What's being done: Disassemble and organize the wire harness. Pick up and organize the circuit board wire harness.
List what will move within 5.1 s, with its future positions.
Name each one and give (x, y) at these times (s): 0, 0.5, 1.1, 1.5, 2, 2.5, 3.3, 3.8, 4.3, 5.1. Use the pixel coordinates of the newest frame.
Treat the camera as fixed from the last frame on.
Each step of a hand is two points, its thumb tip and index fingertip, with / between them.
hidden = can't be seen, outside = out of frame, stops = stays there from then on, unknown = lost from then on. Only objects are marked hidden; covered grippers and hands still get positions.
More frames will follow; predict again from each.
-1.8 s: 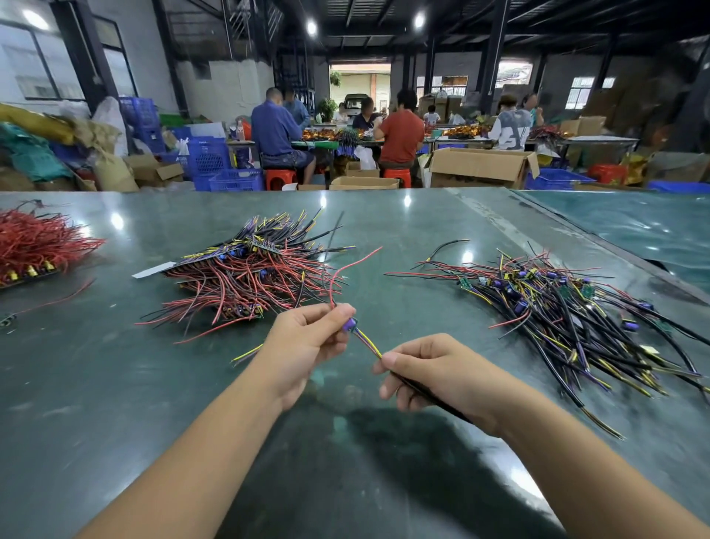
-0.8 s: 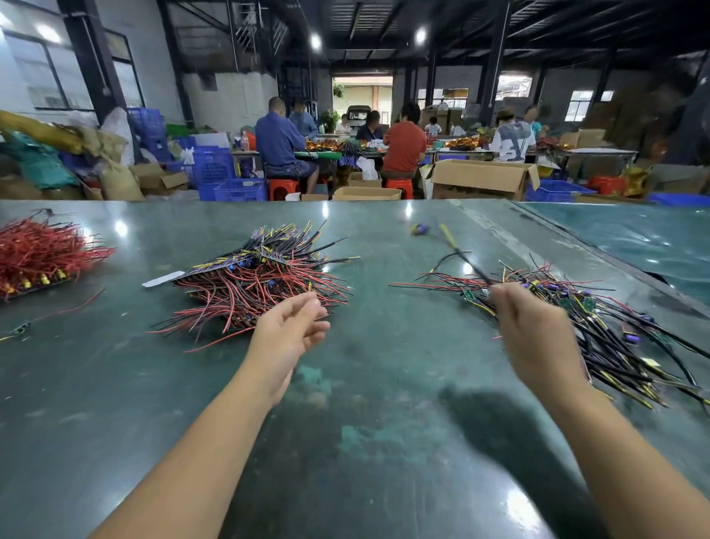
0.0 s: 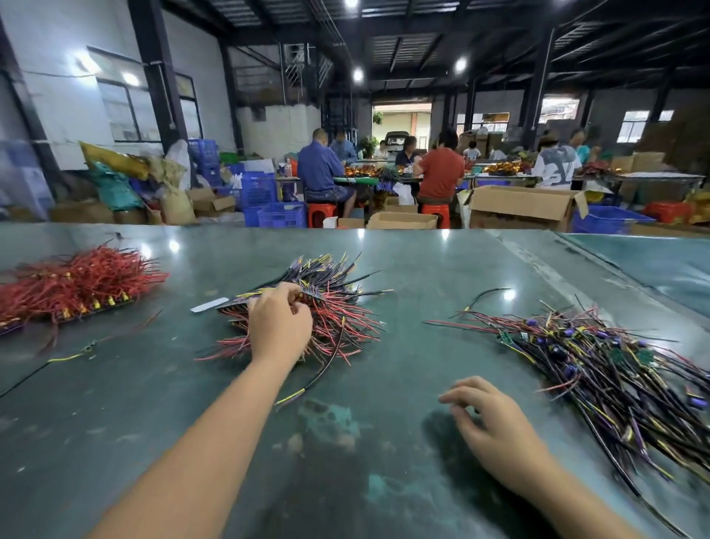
strip of circuit boards with bundled black cables: (305, 293) (322, 287) (381, 320) (409, 358) (402, 368) (392, 381) (384, 376) (392, 378) (314, 350) (303, 398)
small circuit board with thin red and black wires: hidden hidden hidden hidden hidden hidden hidden hidden (506, 397) (426, 392)
small circuit board with thin red and black wires: hidden hidden hidden hidden hidden hidden hidden hidden (506, 385) (445, 387)
small circuit board with thin red and black wires: hidden hidden hidden hidden hidden hidden hidden hidden (506, 395) (437, 395)
left hand: (295, 302)/(297, 288) (316, 282)/(300, 292) (368, 337)/(372, 328) (413, 385)/(400, 360) (388, 348)/(381, 339) (402, 381)/(396, 358) (399, 372)/(395, 365) (423, 405)/(402, 336) (351, 362)/(346, 326) (417, 392)/(427, 388)
right hand: (452, 409)/(436, 409) (454, 402)/(437, 405) (490, 377)/(473, 363) (407, 390)/(413, 404) (438, 391)/(428, 395) (440, 385)/(440, 393) (437, 381)/(445, 405) (445, 375)/(453, 401) (487, 365)/(484, 373) (429, 401)/(425, 382)

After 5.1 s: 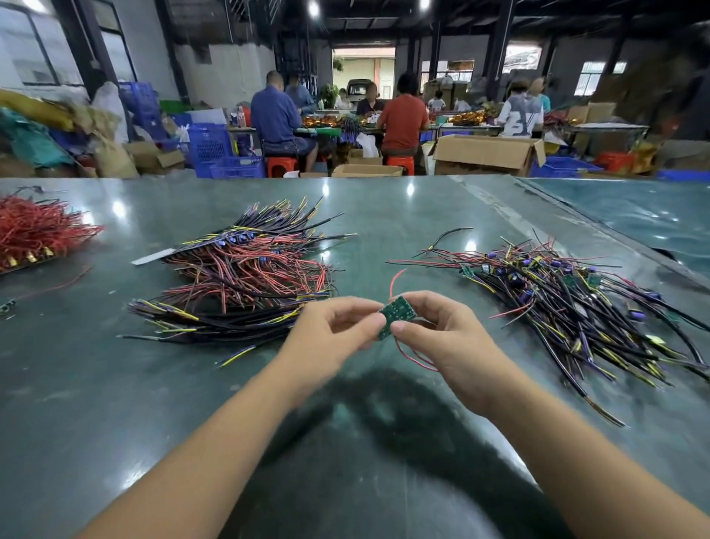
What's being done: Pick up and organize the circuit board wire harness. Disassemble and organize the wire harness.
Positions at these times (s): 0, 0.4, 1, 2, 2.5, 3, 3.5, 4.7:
small circuit board with thin red and black wires: (387, 320) (381, 327) (329, 288) (380, 318) (389, 322) (406, 341) (514, 264) hidden
small circuit board with thin red and black wires: (405, 308) (404, 316) (398, 335) (398, 335) (398, 335) (398, 335) (398, 335) (380, 325)
small circuit board with thin red and black wires: (396, 313) (392, 322) (389, 333) (389, 333) (389, 333) (389, 333) (389, 333) (372, 316)
left hand: (378, 320)/(388, 315) (386, 338)/(392, 316) (337, 297)/(337, 283) (376, 319)/(374, 307) (387, 337)/(394, 321) (402, 360)/(408, 342) (401, 345)/(404, 317) (371, 315)/(365, 303)
right hand: (390, 329)/(386, 310) (392, 332)/(391, 322) (388, 343)/(380, 317) (385, 313)/(378, 306) (399, 299)/(395, 310) (475, 270)/(475, 275) (503, 206)/(499, 221) (392, 339)/(372, 296)

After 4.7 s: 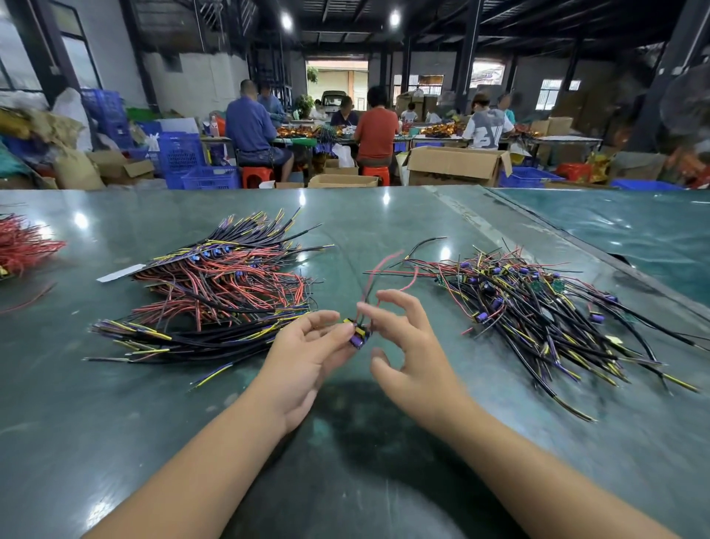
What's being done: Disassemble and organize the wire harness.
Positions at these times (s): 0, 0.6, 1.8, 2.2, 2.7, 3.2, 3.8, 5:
small circuit board with thin red and black wires: (359, 338) (370, 335) (367, 358) (386, 400) (376, 390) (410, 335) hidden (466, 321)
small circuit board with thin red and black wires: (352, 329) (360, 339) (376, 376) (376, 376) (376, 376) (376, 376) (376, 376) (357, 372)
left hand: (350, 328)/(344, 315) (360, 340)/(358, 329) (373, 344)/(380, 340) (397, 399)/(403, 391) (380, 387)/(391, 378) (381, 357)/(386, 334) (344, 335)/(357, 324) (372, 345)/(389, 361)
right hand: (372, 351)/(351, 309) (359, 347)/(365, 322) (365, 329)/(360, 310) (442, 272)/(429, 320) (438, 272)/(424, 313) (404, 301)/(387, 313) (427, 295)/(411, 296) (354, 335)/(342, 334)

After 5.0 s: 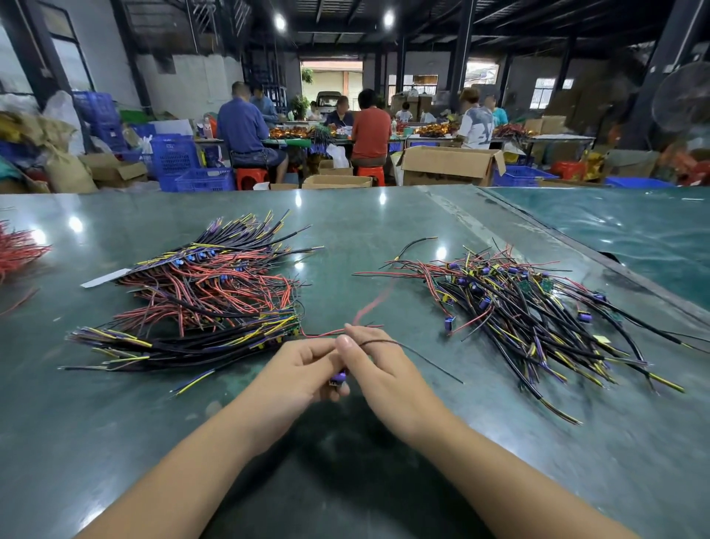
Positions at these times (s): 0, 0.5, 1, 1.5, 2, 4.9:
strip of circuit boards with bundled black cables: (216, 340) (216, 340) (216, 340) (216, 340) (216, 340) (291, 356)
small circuit board with thin red and black wires: (338, 377) (344, 413) (342, 415) (317, 387) hidden hidden
left hand: (354, 349)/(371, 364) (371, 390)/(387, 407) (370, 396)/(386, 414) (345, 367)/(360, 377) (342, 356)/(355, 350) unknown
right hand: (337, 338)/(326, 337) (413, 286)/(399, 323) (435, 283)/(428, 322) (407, 294)/(409, 338) (414, 275)/(399, 302) (366, 341)/(369, 334)

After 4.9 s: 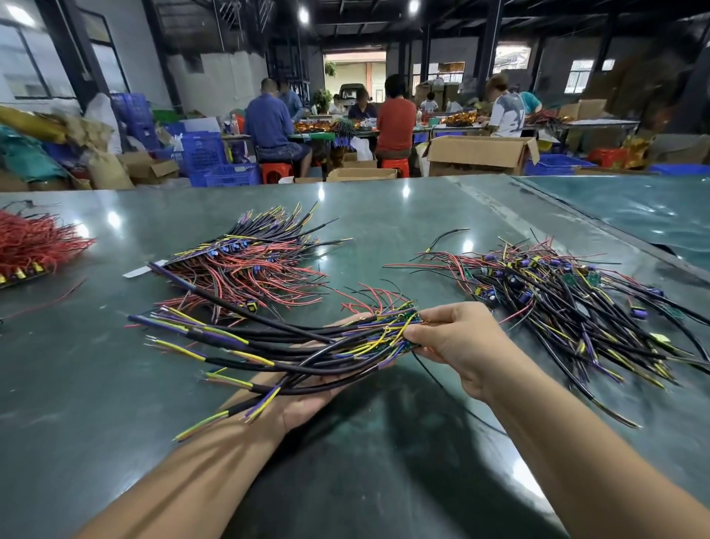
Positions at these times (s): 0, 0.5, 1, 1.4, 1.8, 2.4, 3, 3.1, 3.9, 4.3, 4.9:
strip of circuit boards with bundled black cables: (327, 347) (303, 330) (247, 299) (230, 313) (229, 352) stops
small circuit board with black cable and red wire: hidden hidden (460, 292) (451, 292) (414, 302) (358, 325) (370, 336) (369, 334) (365, 332) (358, 336) (336, 329)
joined pair of circuit boards with black cables: hidden hidden (472, 300) (459, 301) (435, 300) (369, 316) (386, 342) (385, 340) (388, 336) (378, 344) (360, 343)
right hand: (402, 334)/(406, 326) (417, 314)/(419, 309) (460, 287)/(462, 289) (450, 287)/(448, 291) (413, 302)/(414, 304) (395, 312)/(408, 286) (388, 322)/(383, 332) (390, 322)/(383, 332) (389, 330)/(396, 324) (380, 341)/(384, 335) (378, 318)/(380, 322)

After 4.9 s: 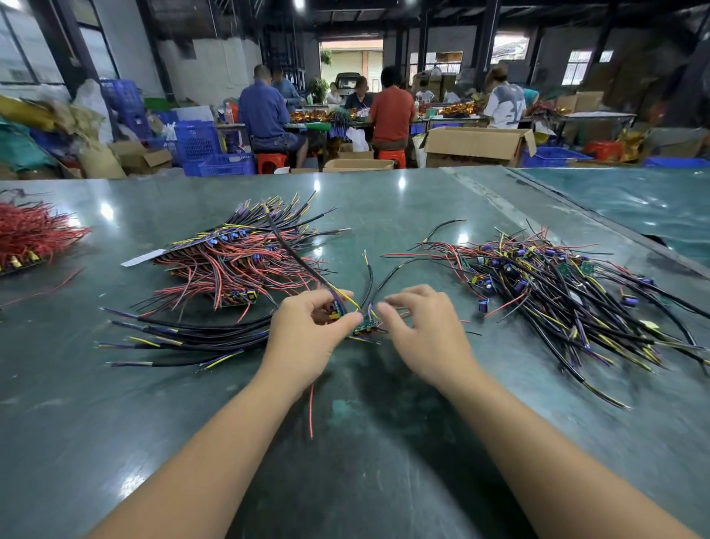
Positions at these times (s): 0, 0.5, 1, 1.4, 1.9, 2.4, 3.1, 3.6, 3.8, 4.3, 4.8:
small circuit board with black cable and red wire: (337, 315) (367, 319) (366, 312) (367, 306) (396, 277) (361, 310) (372, 302) (382, 297) (398, 289) (425, 272) (373, 304)
left hand: (363, 314)/(361, 298) (376, 330)/(385, 319) (373, 322)/(379, 298) (375, 316)/(380, 288) (406, 319)/(412, 361) (355, 294)/(367, 296) (338, 275)/(357, 288) (307, 263)/(321, 267) (285, 256)/(300, 258) (252, 263)/(333, 276) (365, 286)/(388, 296)
right hand: (378, 304)/(379, 309) (372, 315)/(366, 309) (380, 305)/(388, 302) (373, 309)/(365, 301) (401, 285)/(396, 276) (356, 320)/(361, 309) (380, 310)/(368, 297) (388, 304)/(379, 289) (404, 294)/(398, 283) (427, 276)/(426, 272) (368, 309)/(365, 297)

